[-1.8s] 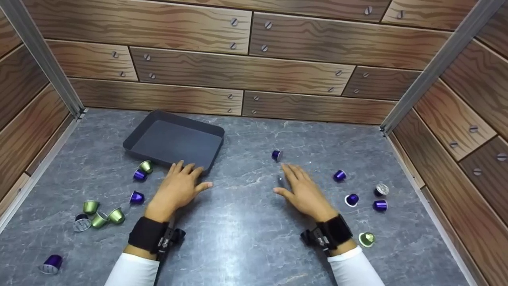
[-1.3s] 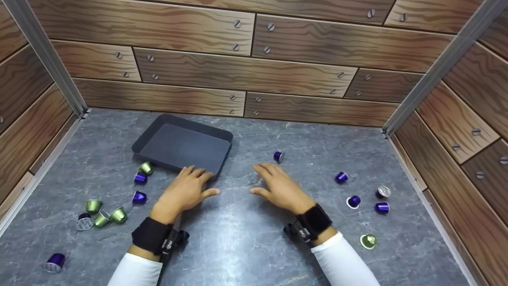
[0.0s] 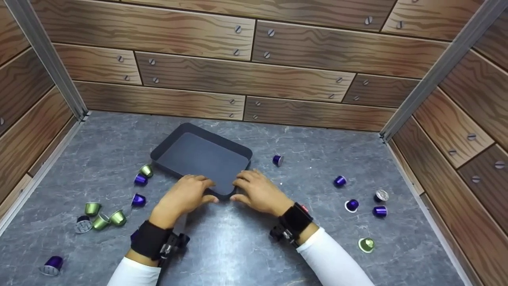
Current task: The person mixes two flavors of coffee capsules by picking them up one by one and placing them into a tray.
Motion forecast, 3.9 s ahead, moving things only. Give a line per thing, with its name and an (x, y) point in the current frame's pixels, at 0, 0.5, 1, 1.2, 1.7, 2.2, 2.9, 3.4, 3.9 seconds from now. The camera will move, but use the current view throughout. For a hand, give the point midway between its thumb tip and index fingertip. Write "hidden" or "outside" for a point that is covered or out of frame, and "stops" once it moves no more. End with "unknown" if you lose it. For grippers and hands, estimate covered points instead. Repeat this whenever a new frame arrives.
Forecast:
dark gray rectangular tray: (202, 159) (211, 166) (221, 172) (225, 174) (234, 180) (242, 187) (247, 197) stops
left hand: (226, 195) (216, 191) (212, 193) (212, 195) (217, 203) (225, 212) (232, 228) (231, 202) (209, 186)
right hand: (241, 193) (253, 200) (265, 205) (270, 207) (283, 211) (293, 217) (299, 220) (301, 201) (303, 198)

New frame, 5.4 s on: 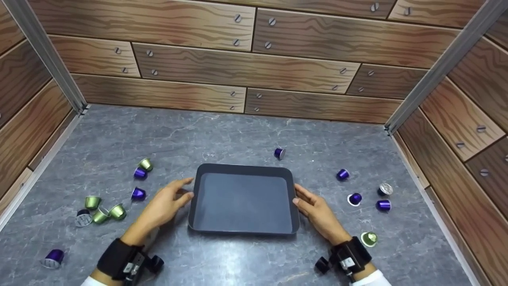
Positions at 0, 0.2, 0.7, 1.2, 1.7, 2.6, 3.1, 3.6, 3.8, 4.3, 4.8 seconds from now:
purple coffee capsule: (139, 193) (139, 193) (139, 193) (139, 193) (142, 193) (159, 179) (180, 169) (204, 162) (210, 161) (224, 164) (229, 171)
left hand: (202, 188) (195, 185) (174, 183) (161, 189) (157, 196) (174, 182) (195, 173) (219, 165) (225, 164) (237, 168) (242, 176)

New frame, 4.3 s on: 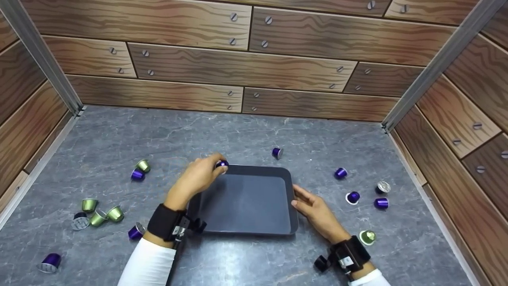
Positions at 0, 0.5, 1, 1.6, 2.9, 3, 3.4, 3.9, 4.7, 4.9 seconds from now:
purple coffee capsule: (222, 164) (227, 172) (230, 181) (233, 178) stops
green coffee capsule: (144, 166) (144, 166) (144, 166) (144, 166) hidden hidden hidden hidden (151, 164) (155, 160)
left hand: (235, 168) (240, 176) (240, 179) (232, 168) (177, 159) (174, 160) (168, 165) (164, 170) (162, 165) (166, 160)

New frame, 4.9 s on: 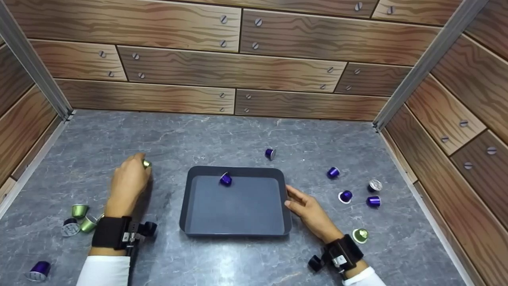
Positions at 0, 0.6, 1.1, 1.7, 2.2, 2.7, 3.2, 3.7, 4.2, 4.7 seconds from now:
green coffee capsule: (146, 164) (164, 152) (184, 147) (214, 151) (244, 159) (256, 174) (259, 185) (263, 193) stops
left hand: (158, 163) (178, 154) (198, 149) (226, 156) (255, 164) (267, 178) (269, 188) (268, 186) (255, 179) (243, 174)

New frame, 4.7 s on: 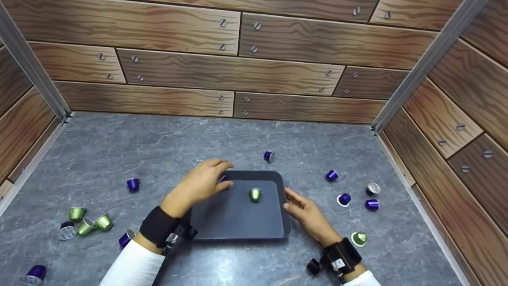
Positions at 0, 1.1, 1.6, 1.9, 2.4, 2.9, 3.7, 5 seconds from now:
purple coffee capsule: (133, 184) (133, 184) hidden hidden hidden (136, 184) (139, 179) (179, 164)
left hand: (242, 177) (192, 169) (173, 170) (166, 176) (154, 184) (151, 187) (153, 183) (194, 168)

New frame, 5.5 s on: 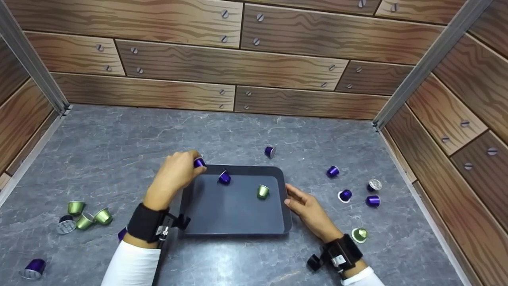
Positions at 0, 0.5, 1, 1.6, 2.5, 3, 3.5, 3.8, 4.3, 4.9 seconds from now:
purple coffee capsule: (198, 163) (205, 169) (205, 174) (206, 176) (206, 178) stops
left hand: (212, 168) (217, 175) (217, 179) (217, 180) (218, 181) (221, 177) (220, 175) (214, 180) (203, 189) (179, 204)

